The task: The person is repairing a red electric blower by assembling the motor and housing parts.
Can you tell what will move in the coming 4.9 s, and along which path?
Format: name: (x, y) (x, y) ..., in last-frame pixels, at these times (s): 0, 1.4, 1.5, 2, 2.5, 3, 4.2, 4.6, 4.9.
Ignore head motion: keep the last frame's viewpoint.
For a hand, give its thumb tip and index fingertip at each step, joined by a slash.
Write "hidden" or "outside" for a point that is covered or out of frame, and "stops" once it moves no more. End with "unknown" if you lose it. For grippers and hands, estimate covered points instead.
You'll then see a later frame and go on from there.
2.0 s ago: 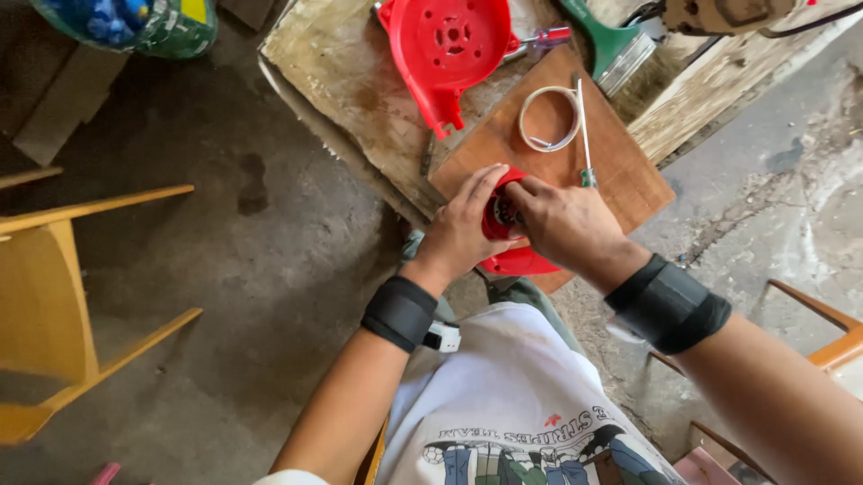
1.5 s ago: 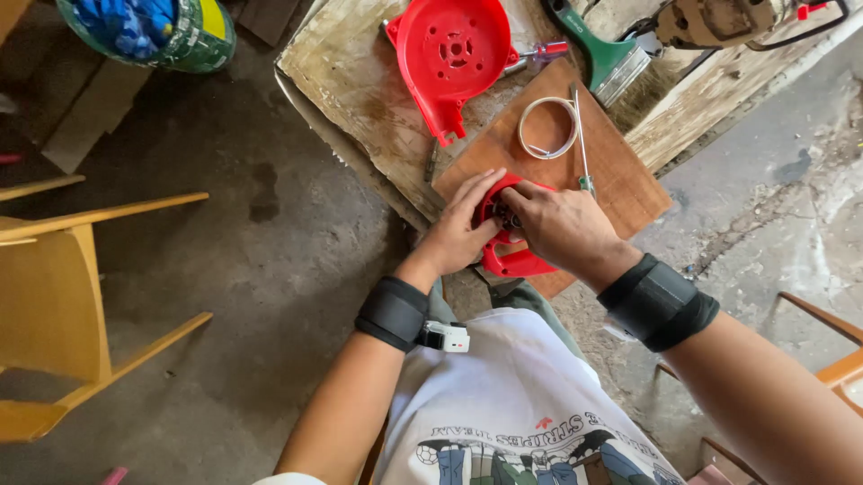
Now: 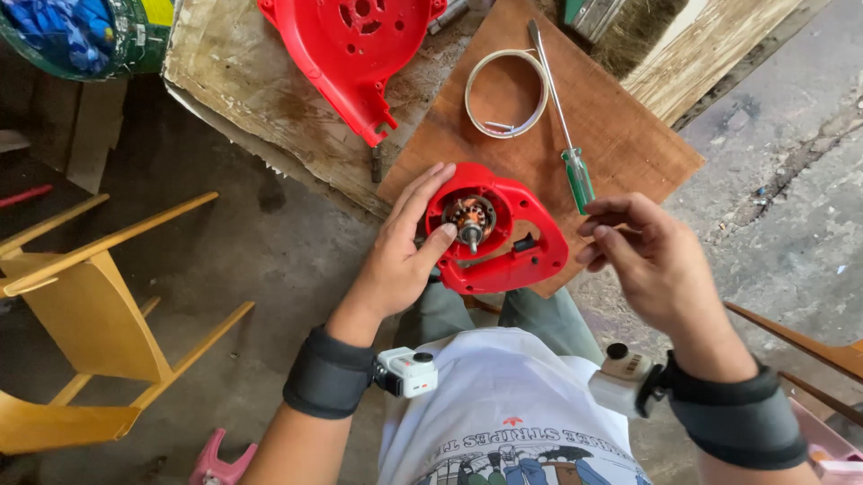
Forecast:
red blower motor housing with handle: (491, 232) (516, 238) (517, 238) (512, 239) (507, 252) (482, 277) (467, 290) (477, 285) (484, 281)
long metal screw: hidden (558, 190) (558, 190) (564, 202) (568, 213) (573, 224) (483, 260) hidden hidden
left hand: (452, 230)/(448, 170) (497, 253)/(471, 207) (499, 252)/(471, 209) (492, 257)/(477, 207) (484, 266)/(463, 220) (471, 285)/(448, 239) (461, 295)/(442, 244) (463, 296)/(449, 248) (467, 299)/(451, 251)
right hand: (600, 231)/(589, 214) (566, 248)/(566, 231) (568, 247)/(567, 230) (564, 250)/(564, 233) (579, 237)/(581, 208) (575, 237)/(592, 233) (476, 266)/(485, 256) (498, 256)/(514, 242) (504, 251)/(523, 234)

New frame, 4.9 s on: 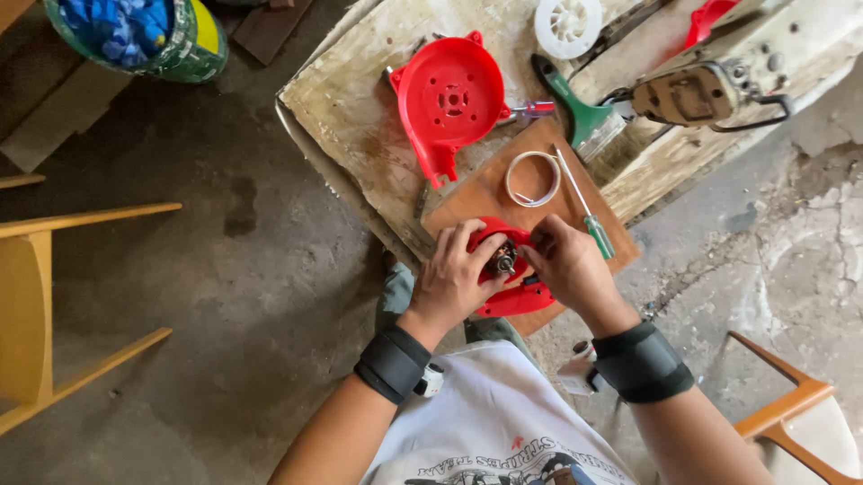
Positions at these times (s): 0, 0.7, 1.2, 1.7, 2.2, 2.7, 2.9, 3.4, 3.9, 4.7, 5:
stubby red-handled screwdriver: (535, 108) (540, 104) (547, 264) (527, 271) (524, 265) (520, 258) (512, 263) hidden hidden (538, 280) (551, 286)
left hand: (502, 279)/(504, 238) (504, 282)/(502, 243) (496, 275)/(500, 239) (495, 276)/(500, 242) (494, 276)/(499, 242) (489, 274)/(495, 244) (489, 272)/(495, 243) (486, 278)/(497, 243) (488, 278)/(498, 245) (499, 273)/(456, 228) (519, 264)/(505, 213)
right hand: (524, 252)/(539, 242) (543, 112)/(553, 106) (543, 276)/(546, 249) (522, 276)/(528, 264) (514, 275)/(534, 262) (522, 259)/(544, 260) (508, 269)/(526, 255) (524, 261)/(543, 263) (527, 263)/(548, 267) (532, 285)/(547, 283) (542, 294)/(554, 288)

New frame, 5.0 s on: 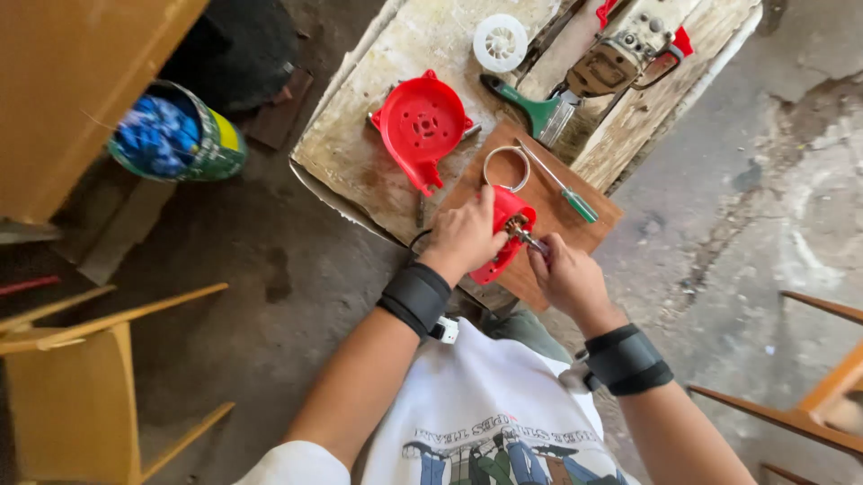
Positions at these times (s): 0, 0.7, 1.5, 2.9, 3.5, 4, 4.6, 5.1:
red blower motor housing with handle: (502, 236) (499, 232) (489, 232) hidden hidden (475, 254) (478, 245) (480, 241)
stubby red-handled screwdriver: (537, 244) (534, 234) (519, 230) hidden hidden (620, 145) (569, 272) (532, 278)
red round casing cover: (678, 40) (678, 40) (678, 40) (678, 40) (647, 82) (575, 15) stops
left hand: (505, 231)/(483, 192) (514, 214)/(501, 170) (502, 221)/(490, 182) unknown
right hand: (530, 251)/(540, 246) (531, 236)/(540, 228) (522, 237)/(522, 245) unknown

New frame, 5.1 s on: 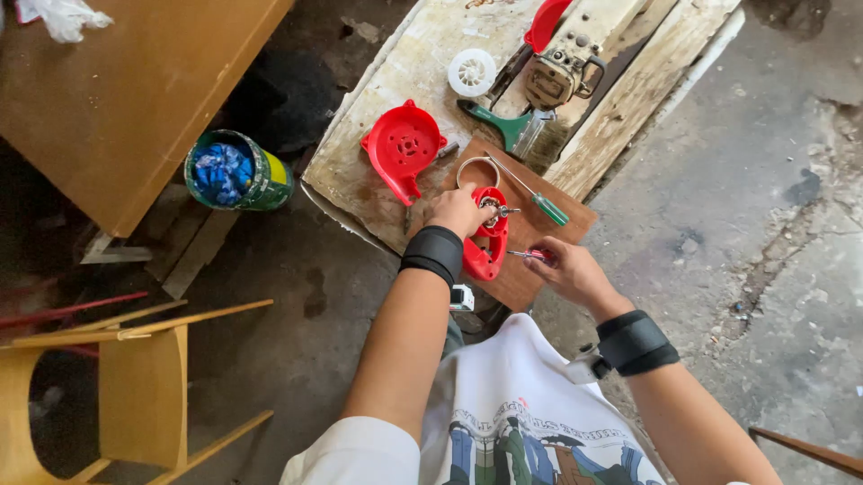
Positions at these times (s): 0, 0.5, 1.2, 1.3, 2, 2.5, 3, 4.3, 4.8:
red blower motor housing with handle: (487, 233) (490, 234) (487, 240) (485, 240) (492, 244) (493, 247) stops
stubby red-handled screwdriver: (534, 255) (532, 255) (539, 249) (539, 244) (527, 233) (526, 230) (525, 231) (521, 238) (531, 236)
left hand: (495, 210)/(473, 189) (498, 209)/(475, 195) (490, 218)/(470, 197) (486, 221)/(469, 194) (484, 221)/(463, 199) (493, 224)/(470, 201) (492, 226)/(470, 200) stops
right hand: (526, 262)/(533, 255) (523, 264)/(530, 256) (529, 255)/(535, 244) (530, 251)/(532, 240) (524, 242)/(527, 225) (525, 241)/(526, 224) (524, 240)/(529, 230) (525, 236)/(533, 242) (526, 247)/(531, 230)

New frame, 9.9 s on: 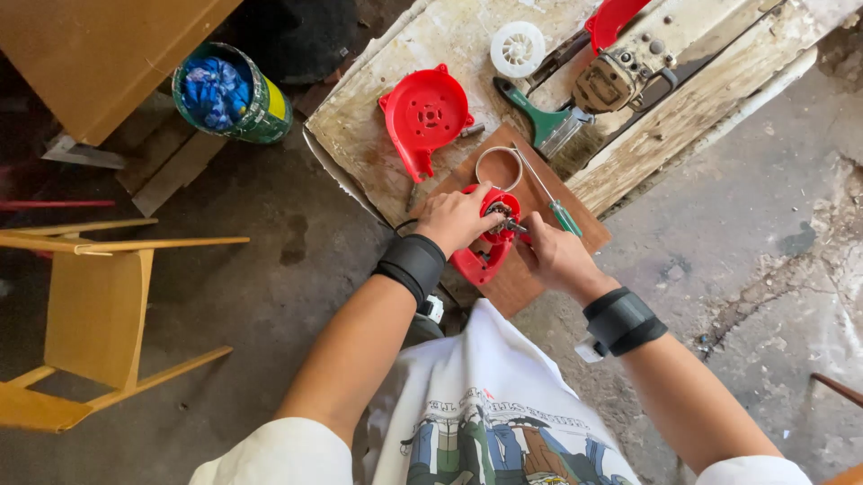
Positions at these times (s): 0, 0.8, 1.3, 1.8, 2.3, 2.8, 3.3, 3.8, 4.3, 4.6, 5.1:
red blower motor housing with handle: (487, 236) (486, 237) (482, 235) (471, 242) (450, 192) stops
red fan casing half with holes: (426, 116) (426, 116) (426, 116) (426, 116) (426, 116) (417, 106) (466, 82) (415, 50) stops
stubby red-handled screwdriver: (522, 233) (521, 233) (518, 229) (540, 250) (560, 252) (581, 277) (600, 299) (614, 311) (609, 290) (516, 195) (477, 192)
metal screw: hidden hidden hidden hidden hidden hidden (407, 78) (401, 89) (392, 79) (420, 154) (438, 190)
left hand: (502, 219)/(486, 185) (501, 221)/(487, 185) (499, 217)/(484, 186) (482, 219)/(479, 192) (391, 182)/(386, 165) (406, 127)/(383, 111) (462, 116)/(454, 118) (396, 102)/(389, 101) (396, 99)/(389, 101) (410, 152)/(410, 149) (430, 194)/(426, 190)
right hand: (517, 246)/(531, 235) (513, 244)/(521, 235) (511, 240)/(519, 228) (525, 252)/(534, 238) (541, 250)/(553, 247) (562, 272)/(575, 272) (583, 292)/(595, 295) (595, 304)/(609, 307) (588, 284)/(600, 284) (502, 205)/(508, 196) (463, 198)/(471, 195)

